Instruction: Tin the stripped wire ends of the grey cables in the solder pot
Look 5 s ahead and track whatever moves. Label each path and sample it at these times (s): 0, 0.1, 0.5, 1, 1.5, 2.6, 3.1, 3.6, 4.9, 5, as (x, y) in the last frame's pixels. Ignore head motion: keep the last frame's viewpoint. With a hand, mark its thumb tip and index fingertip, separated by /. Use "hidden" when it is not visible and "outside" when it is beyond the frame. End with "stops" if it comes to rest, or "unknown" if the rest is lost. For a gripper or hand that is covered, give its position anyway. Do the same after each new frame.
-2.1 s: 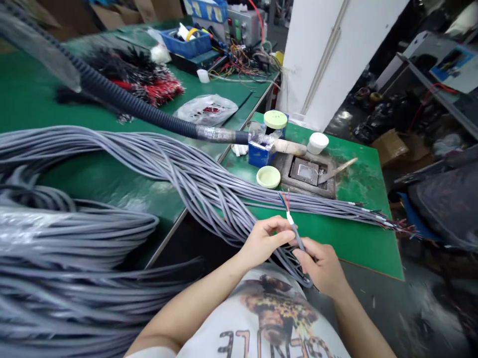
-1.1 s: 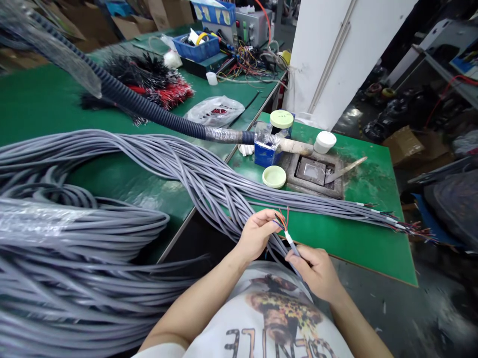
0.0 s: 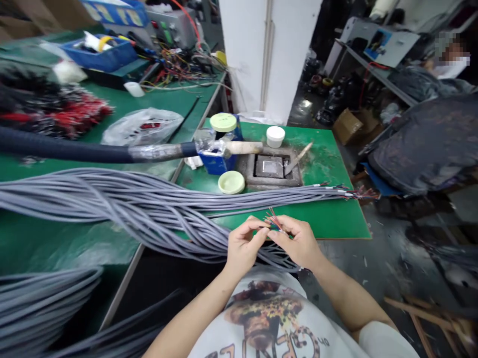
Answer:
grey multi-core cable: (282, 233) (287, 234) (290, 256) (279, 239) (272, 223) (285, 215) (283, 215) (270, 216) (285, 216) (284, 216)
left hand: (269, 229)/(269, 229) (271, 230)/(272, 230) (263, 220)/(263, 221) (245, 219)/(249, 218) (250, 222)/(253, 219) stops
right hand: (270, 234)/(266, 225) (274, 229)/(266, 225) (268, 218)/(262, 220) (237, 180)/(245, 188) (233, 175)/(236, 179) (276, 161)/(278, 163) (269, 158)/(273, 162) (233, 174)/(238, 177) (275, 162)/(277, 165) (275, 161)/(277, 165)

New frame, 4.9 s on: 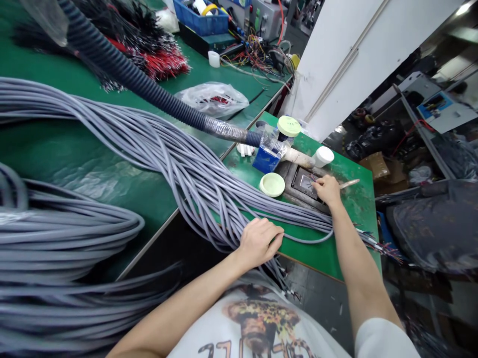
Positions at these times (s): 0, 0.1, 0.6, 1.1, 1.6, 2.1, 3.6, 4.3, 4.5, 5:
grey multi-core cable: (310, 242) (310, 241) (313, 270) (313, 286) (296, 237) (308, 274) (291, 266) (331, 237) (322, 230) (309, 227)
left hand: (281, 235)/(282, 234) (281, 235)/(283, 234) (291, 225)/(288, 208) (277, 216)/(279, 215) (289, 226)/(299, 223) (300, 244)/(308, 256) (279, 226)/(287, 227) (273, 227)/(280, 222) (273, 229)/(279, 222) (271, 228)/(276, 223)
right hand: (313, 182)/(312, 185) (314, 182)/(313, 185) (297, 207)/(300, 215) (288, 235)/(284, 243) (293, 240)/(291, 243) (293, 227)/(292, 226) (300, 244)/(290, 237) (310, 174)/(303, 174) (296, 169)/(290, 172) (283, 165)/(279, 168)

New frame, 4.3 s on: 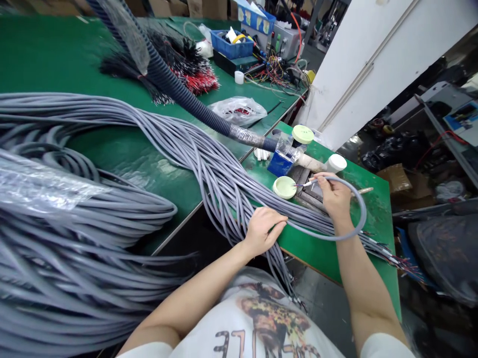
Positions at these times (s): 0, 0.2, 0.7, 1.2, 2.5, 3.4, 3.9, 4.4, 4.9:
grey multi-core cable: (340, 238) (331, 230) (319, 227) (311, 228) (330, 221) (330, 223) (341, 243) (289, 263) (292, 266)
left hand: (283, 224)/(290, 220) (283, 227)/(289, 221) (282, 225)/(287, 221) (282, 226)/(286, 221) (280, 225)/(287, 218) (281, 226)/(288, 220) (283, 225)/(289, 221) (298, 239)/(302, 250) (299, 246)/(302, 261)
right hand: (321, 177)/(314, 177) (308, 172)/(302, 175) (295, 168)/(292, 171) (290, 170)/(288, 174) (337, 175)/(334, 177) (338, 177)/(333, 178) (352, 189)/(344, 185) (306, 277)/(289, 272) (307, 280)/(292, 277)

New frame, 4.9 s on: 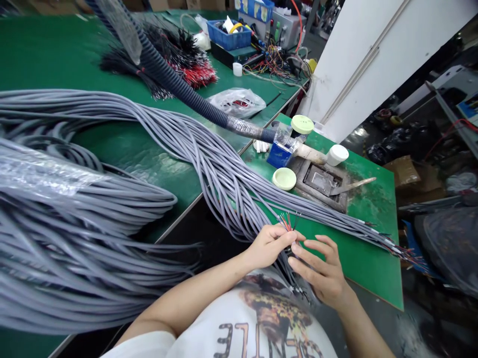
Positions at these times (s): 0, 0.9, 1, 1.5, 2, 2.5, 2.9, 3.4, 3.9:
grey multi-core cable: (290, 254) (302, 260) (311, 270) hidden hidden hidden hidden hidden hidden
grey multi-core cable: hidden hidden hidden hidden (351, 259) (354, 248) (344, 252) (353, 290) (342, 316)
bundle of grey cables: (222, 182) (222, 182) (222, 182) (222, 182) (222, 182) (222, 182) (230, 199) (247, 209) (247, 220)
left hand: (296, 234)/(300, 249) (305, 241)/(306, 247) (309, 240)/(313, 243) (314, 238)/(320, 226) (322, 249)/(310, 249) (266, 271)/(262, 276) (225, 228)/(234, 224) (249, 230)/(279, 240) (252, 253)/(284, 261)
right hand: (305, 268)/(290, 264) (310, 275)/(294, 268) (320, 290)/(306, 281) (339, 324)/(331, 310) (345, 262)/(333, 246) (391, 256)/(383, 251) (392, 258)/(384, 254) (406, 309)/(396, 298) (397, 323)/(381, 304)

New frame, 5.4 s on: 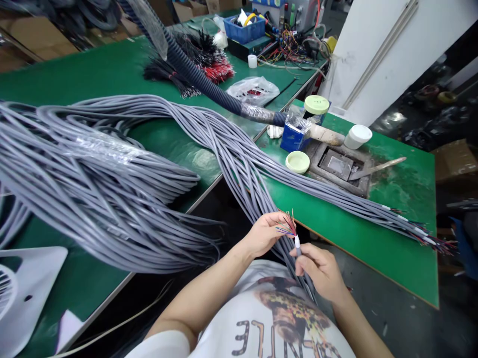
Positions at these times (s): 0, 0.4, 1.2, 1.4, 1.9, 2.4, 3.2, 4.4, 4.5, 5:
grey multi-core cable: (299, 254) (303, 253) (322, 250) (319, 251) (315, 253) (320, 249) (330, 243) (323, 236) (323, 236) (331, 239)
left hand: (293, 229)/(291, 231) (297, 236)/(296, 229) (314, 224)/(312, 221) (313, 226)/(311, 225) (313, 225)/(309, 227) (307, 222)/(309, 224) (316, 217)/(312, 219) (307, 212)/(308, 211) stops
right hand: (299, 257)/(290, 256) (303, 256)/(294, 254) (320, 252)/(311, 252) (317, 252)/(308, 252) (314, 253)/(305, 253) (317, 246)/(308, 249) (314, 232)/(319, 221) (304, 158)/(305, 164) (303, 158)/(305, 164) (342, 155)/(343, 162)

